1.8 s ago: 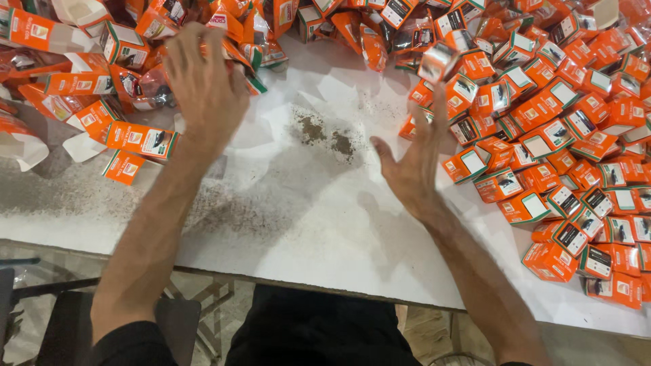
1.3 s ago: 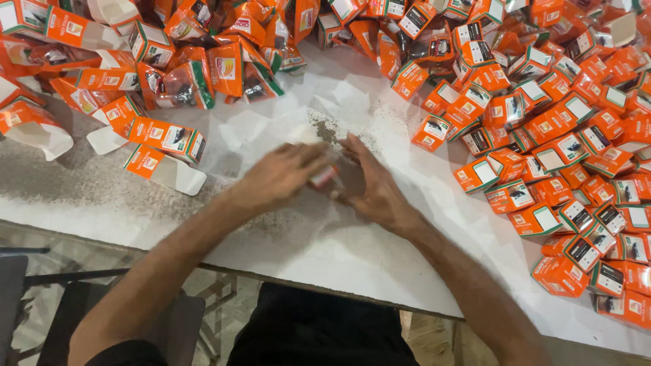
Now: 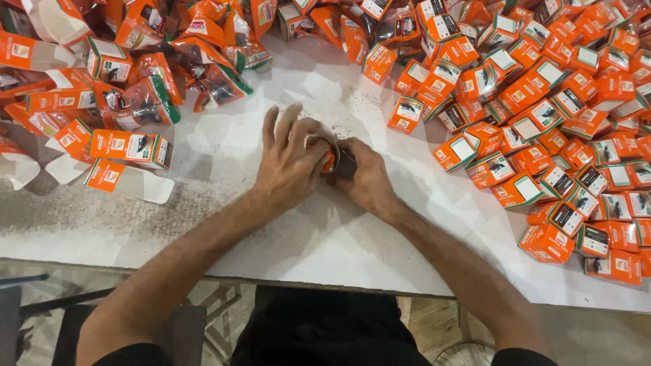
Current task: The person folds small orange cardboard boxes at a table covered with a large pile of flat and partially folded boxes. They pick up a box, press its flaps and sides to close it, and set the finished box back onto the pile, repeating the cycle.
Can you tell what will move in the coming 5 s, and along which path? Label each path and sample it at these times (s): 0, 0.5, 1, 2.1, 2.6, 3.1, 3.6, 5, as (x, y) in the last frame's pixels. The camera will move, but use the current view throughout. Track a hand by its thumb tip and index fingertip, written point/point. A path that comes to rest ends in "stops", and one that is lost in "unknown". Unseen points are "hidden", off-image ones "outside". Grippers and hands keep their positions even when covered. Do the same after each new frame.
small orange cardboard box: (341, 161) (327, 147) (324, 151) (329, 160) (572, 53) (598, 24) stops
left hand: (323, 161)/(325, 147) (320, 139)/(315, 130) (315, 141)/(317, 141) (309, 177)/(321, 167) (336, 79)/(338, 49) unknown
right hand: (328, 176)/(335, 147) (331, 177)/(337, 136) (331, 176)/(331, 151) (329, 177)/(331, 138) (353, 145)/(372, 101) (349, 145)/(376, 102) (325, 168)/(334, 135) (336, 172)/(333, 140)

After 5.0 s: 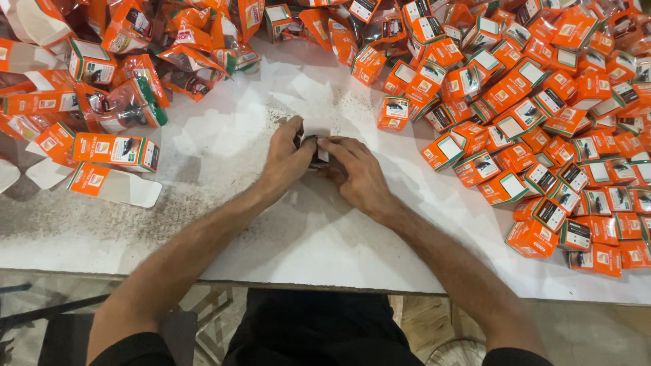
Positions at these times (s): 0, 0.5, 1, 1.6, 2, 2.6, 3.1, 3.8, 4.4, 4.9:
small orange cardboard box: (317, 149) (317, 149) (322, 152) (363, 127) (406, 93) stops
small orange cardboard box: (116, 150) (116, 150) (116, 150) (116, 150) (125, 139) (318, 156) (317, 156) (340, 165) (334, 163) (320, 156)
orange plastic parts packet: hidden hidden hidden hidden hidden (199, 64) (225, 61) (337, 158) (318, 150) (316, 150)
small orange cardboard box: (107, 184) (107, 184) (107, 184) (107, 184) (155, 169) (182, 161) stops
orange plastic parts packet: (191, 76) (191, 76) (191, 76) (191, 76) (191, 76) (222, 89) (245, 98) (214, 115) stops
left hand: (311, 139)/(308, 137) (316, 146)/(319, 137) (321, 166)/(319, 156) (220, 196)/(248, 155) (153, 183)/(145, 152) (203, 76)/(196, 46) (238, 102)/(236, 75) (323, 151)/(308, 155) (314, 170)/(320, 153) (319, 150)/(317, 136)
right hand: (326, 174)/(323, 142) (325, 173)/(328, 151) (331, 173)/(340, 146) (353, 139)/(365, 108) (315, 171)/(322, 137) (314, 173)/(323, 130) (312, 178)/(320, 138) (321, 180)/(322, 160) (325, 182)/(322, 151) (326, 179)/(332, 140)

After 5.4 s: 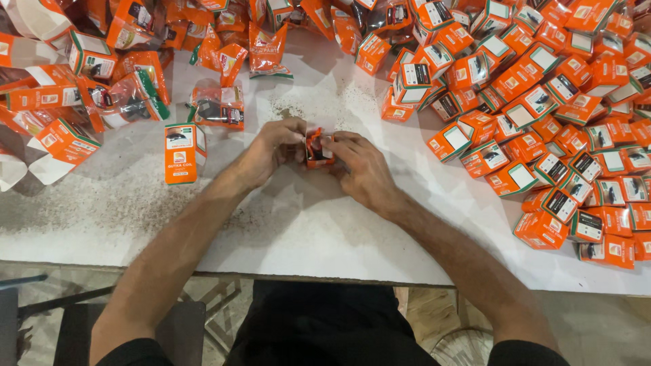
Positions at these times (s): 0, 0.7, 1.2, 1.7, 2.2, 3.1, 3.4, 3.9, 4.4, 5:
small orange cardboard box: (319, 148) (324, 154) (328, 153) (326, 149) (330, 151) (447, 44) stops
small orange cardboard box: (183, 153) (183, 153) (183, 153) (183, 153) (183, 153) (254, 158) (322, 149) (340, 156) (336, 154) (334, 156)
orange plastic parts packet: (217, 107) (217, 107) (217, 107) (217, 107) (217, 107) (217, 107) (223, 110) (320, 154) (320, 149) (320, 148)
left hand: (302, 138)/(309, 139) (322, 171)/(328, 147) (318, 164)/(320, 156) (313, 169)/(322, 158) (315, 167)/(320, 157) (264, 166)/(252, 145) (231, 127)/(236, 97) (300, 160)/(308, 141) (308, 158)/(315, 139) (311, 164)/(317, 144)
right hand: (330, 170)/(324, 142) (333, 171)/(344, 135) (331, 171)/(340, 138) (331, 168)/(338, 135) (335, 170)/(337, 132) (308, 180)/(298, 142) (324, 170)/(327, 136) (327, 175)/(325, 148) (324, 173)/(327, 141) (323, 174)/(324, 146)

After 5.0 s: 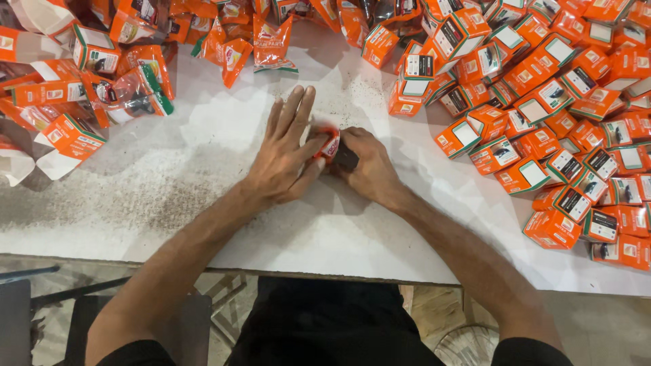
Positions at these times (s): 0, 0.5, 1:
small orange cardboard box: (340, 153) (329, 142) (319, 139)
left hand: (316, 160)/(322, 139) (323, 135)/(319, 126) (317, 134)/(320, 126)

